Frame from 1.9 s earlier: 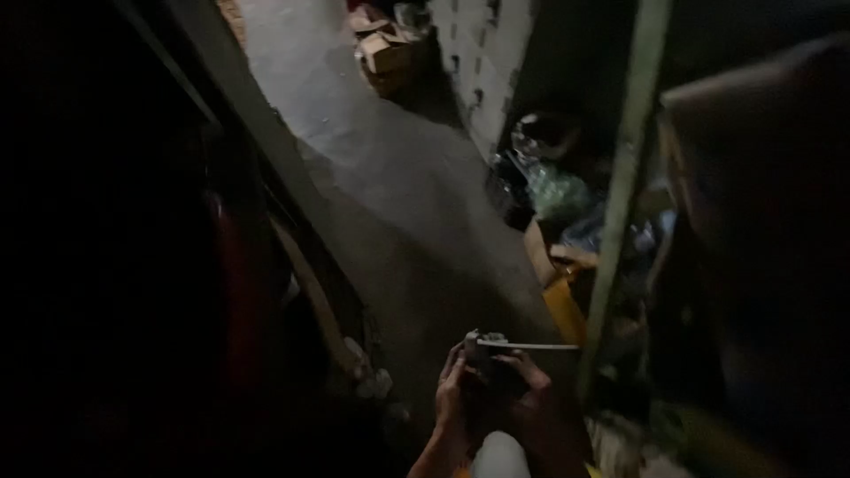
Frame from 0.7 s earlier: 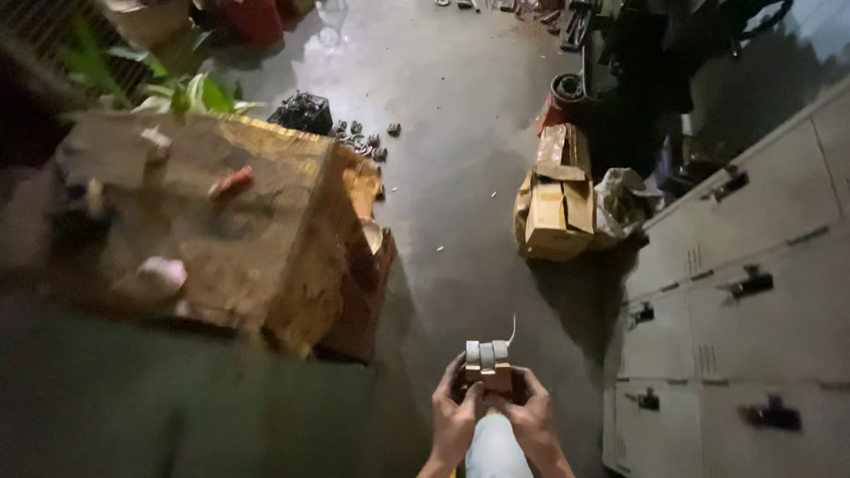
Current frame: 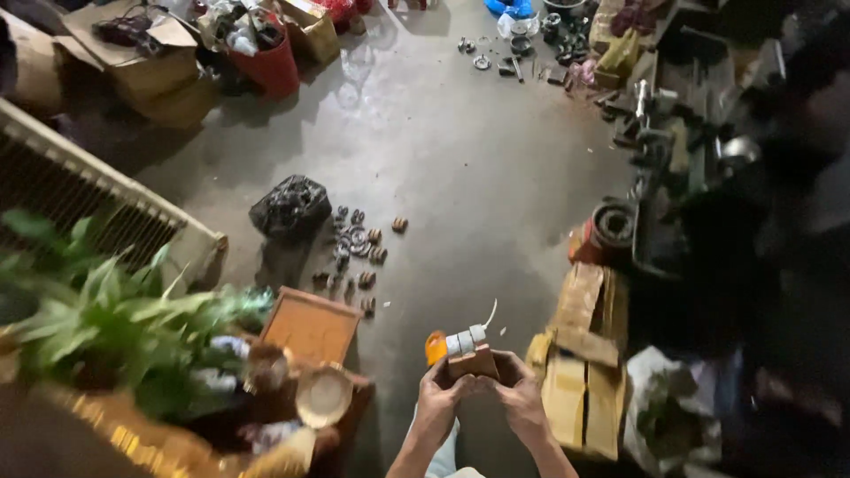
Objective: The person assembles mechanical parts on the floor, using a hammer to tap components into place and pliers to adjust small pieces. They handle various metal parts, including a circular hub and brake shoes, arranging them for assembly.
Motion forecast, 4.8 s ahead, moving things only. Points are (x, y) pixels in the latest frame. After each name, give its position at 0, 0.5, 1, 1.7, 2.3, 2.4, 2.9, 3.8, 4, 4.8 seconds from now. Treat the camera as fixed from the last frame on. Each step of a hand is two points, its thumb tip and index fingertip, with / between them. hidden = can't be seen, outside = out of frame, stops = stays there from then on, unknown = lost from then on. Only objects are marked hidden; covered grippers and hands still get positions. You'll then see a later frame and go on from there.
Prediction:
bundle of metal brake shoes: (469, 353) (491, 135) (493, 37) outside (477, 53) (474, 51) (476, 28) stops
white zip tie: (491, 315) (512, 119) (509, 22) outside (484, 50) (482, 48) (486, 24) (489, 28) stops
left hand: (470, 379)/(470, 358) (491, 144)/(489, 142) (496, 51)/(492, 54) outside (484, 51)/(475, 58) (480, 50)/(474, 55) (481, 30)/(479, 30) (477, 31)/(484, 37) (477, 30)/(485, 36) (483, 30)/(483, 30)
right hand: (480, 384)/(482, 357) (497, 151)/(500, 138) (509, 37)/(505, 23) (507, 3)/outside (511, 62)/(509, 60) (506, 59)/(503, 56) (491, 26)/(488, 21) (493, 29)/(490, 27) stops

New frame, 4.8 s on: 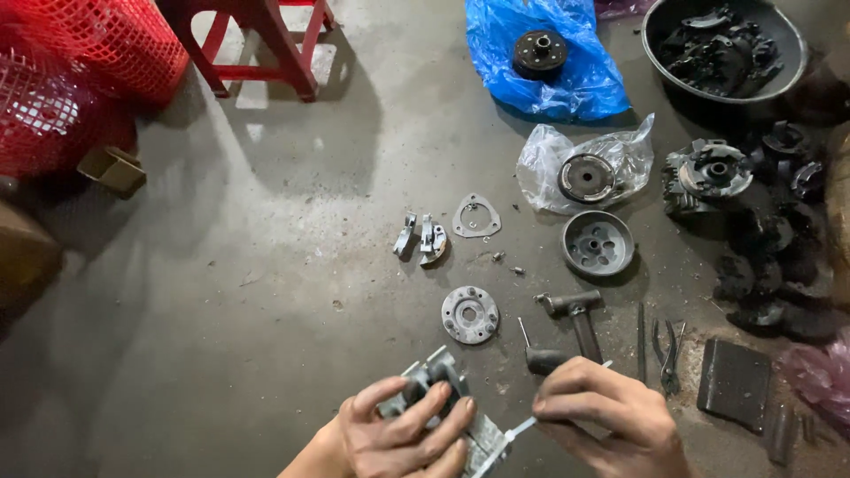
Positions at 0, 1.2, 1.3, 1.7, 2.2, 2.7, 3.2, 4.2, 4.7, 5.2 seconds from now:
bundle of metal brake shoes: (449, 405) (460, 401) (468, 405) (469, 408) (466, 407) (467, 408) (462, 416) (465, 398) (467, 391) (474, 409)
white zip tie: (526, 425) (504, 364) (505, 360) (496, 349) (487, 380) (480, 387) (428, 355) (433, 345) stops
thin metal hook rod: (677, 344) (677, 344) (677, 344) (677, 344) (677, 344) hidden hidden hidden (587, 406) (547, 380)
left hand: (464, 413)/(462, 434) (448, 405)/(452, 394) (453, 393)/(457, 380) (463, 388)/(469, 378) (461, 394)/(467, 388) (465, 393)/(464, 389) (450, 380)/(450, 388) unknown
right hand: (538, 430)/(538, 416) (484, 404)/(484, 389) (484, 406)/(483, 391) (482, 401)/(482, 391) (474, 402)/(472, 393) (477, 406)/(476, 400) (588, 349)/(585, 341) (691, 347)/(695, 332) (552, 393)/(545, 392) (507, 382)/(500, 377)

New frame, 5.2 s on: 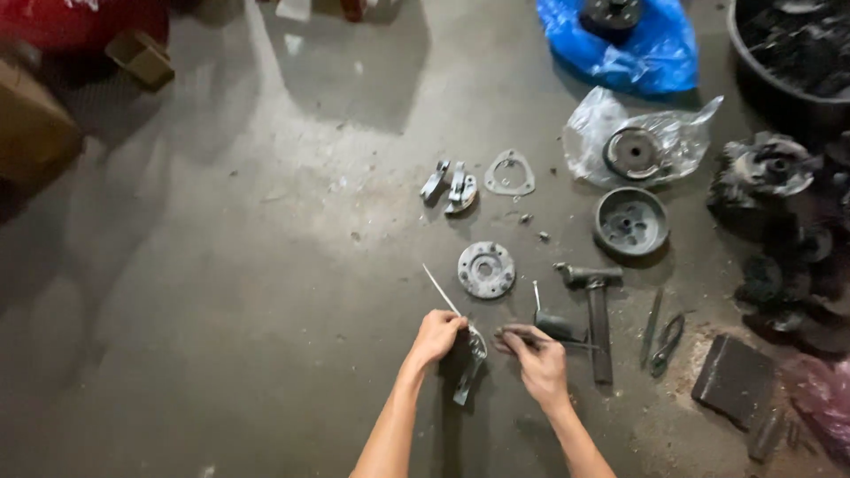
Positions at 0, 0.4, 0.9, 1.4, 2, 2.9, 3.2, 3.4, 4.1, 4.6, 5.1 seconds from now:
bundle of metal brake shoes: (470, 358) (469, 353) (468, 352) (469, 352) (470, 354) (477, 306) (488, 329) (487, 329) (489, 328) (477, 314) (473, 317)
white zip tie: (442, 292) (435, 298) (435, 301) (437, 297) (467, 320) (506, 311) (507, 304) (504, 297) (507, 317) (504, 328) (499, 311)
thin metal hook rod: (555, 341) (524, 323) (516, 310) (493, 302) (497, 301) (546, 296) (550, 297) (541, 286) (555, 292) (551, 291) (531, 306)
left hand: (461, 324)/(459, 328) (462, 328)/(463, 334) (463, 328)/(460, 341) (463, 325)/(464, 337) (468, 340)/(474, 336) (487, 325)/(486, 323) (482, 326)/(483, 321) (484, 327)/(483, 322) (480, 330)/(481, 327) (482, 327)/(474, 327) (473, 325)/(472, 324)
right hand: (511, 337)/(505, 332) (492, 325)/(486, 326) (483, 320)/(480, 328) (473, 317)/(475, 322) (480, 324)/(483, 330) (505, 317)/(505, 320) (505, 314)/(503, 316) (501, 310)/(497, 312) (504, 314)/(500, 315) (503, 311)/(499, 310) (494, 307)/(490, 308)

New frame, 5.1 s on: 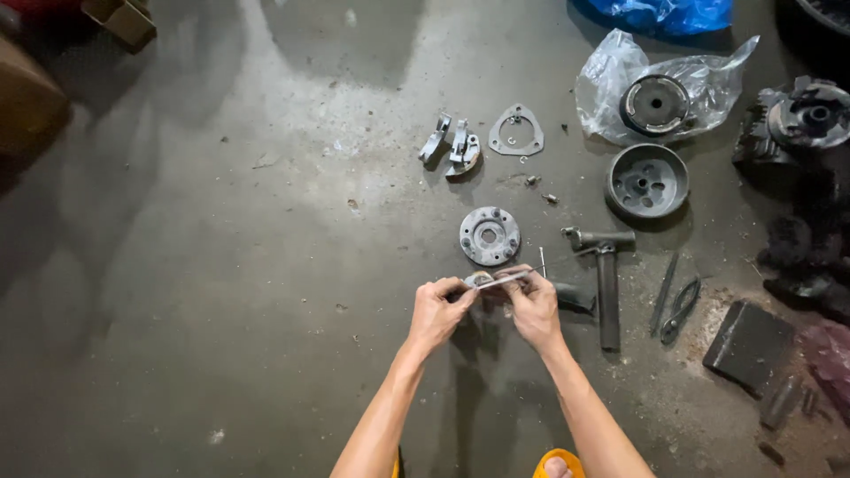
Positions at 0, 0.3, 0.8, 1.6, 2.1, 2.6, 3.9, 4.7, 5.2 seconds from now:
bundle of metal brake shoes: (474, 287) (472, 290) (463, 288) (477, 287) (466, 291) (468, 289) (464, 286) (465, 291) (437, 277)
white zip tie: (502, 280) (498, 293) (490, 288) (496, 271) (484, 273) (492, 271) (490, 271) (483, 273) (459, 239)
thin metal hook rod: (534, 275) (544, 262) (536, 264) (545, 248) (536, 248) (538, 248) (538, 243) (539, 239) (686, 294)
left hand: (475, 295)/(473, 294) (468, 296)/(474, 295) (460, 297)/(460, 292) (470, 287)/(473, 288) (464, 289)/(468, 289) (466, 286)/(470, 287) (468, 288)/(469, 297) (464, 283)/(463, 292) (417, 229)/(418, 231)
right hand: (496, 276)/(492, 277) (494, 280)/(491, 282) (493, 281)/(488, 281) (496, 267)/(492, 267) (485, 267)/(481, 268) (491, 262)/(487, 264) (487, 265)/(483, 268) (484, 261)/(479, 264) (565, 312)/(572, 318)

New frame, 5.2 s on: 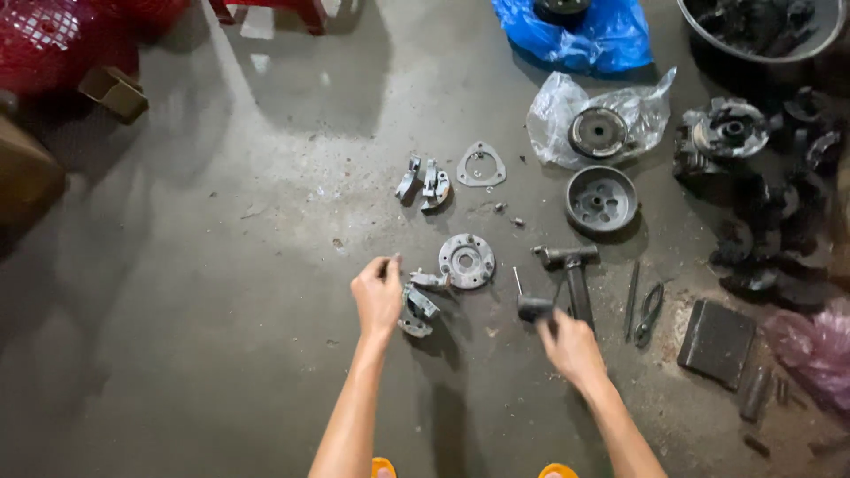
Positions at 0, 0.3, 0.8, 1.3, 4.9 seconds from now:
bundle of metal brake shoes: (421, 305) (421, 305) (415, 308) (410, 260) (411, 268)
white zip tie: (433, 266) (414, 245) (414, 245) (409, 221) hidden
left hand: (395, 260)/(397, 262) (360, 232)/(354, 218) (417, 316)/(395, 315) (387, 241)/(380, 221) (523, 283)/(534, 273)
right hand: (543, 328)/(549, 333) (514, 322)/(517, 311) (421, 275)/(424, 280) (429, 235)/(435, 230) unknown

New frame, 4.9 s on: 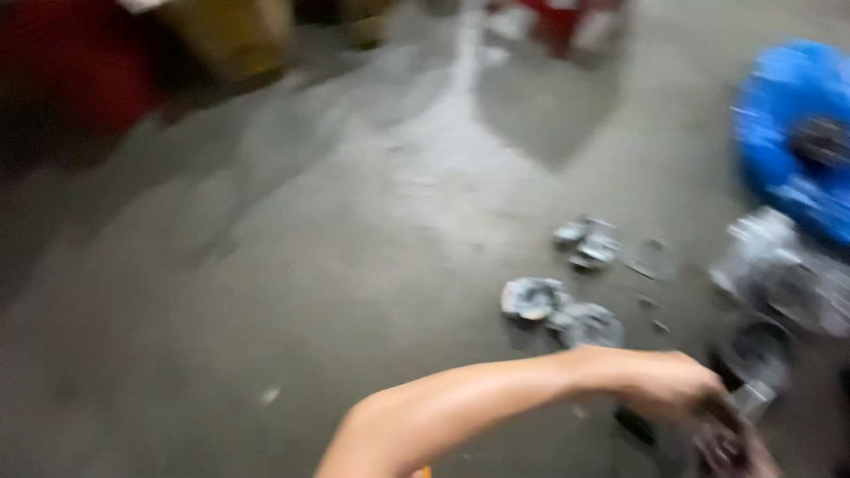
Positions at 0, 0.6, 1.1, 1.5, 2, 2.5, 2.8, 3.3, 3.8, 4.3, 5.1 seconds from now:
white zip tie: hidden (687, 420) (698, 396) (705, 383) (705, 381) (692, 393) (664, 392) (660, 396) (674, 392) (668, 402) (640, 395)
left hand: (665, 385)/(679, 381) (693, 395)/(701, 395) (678, 386)/(682, 391) (677, 389)/(686, 397) (679, 376)/(682, 381) (661, 420)/(678, 413) (621, 373)/(616, 370) (638, 376)/(632, 386) (675, 385)/(674, 390) (674, 392)/(656, 411) (643, 385)/(617, 374)

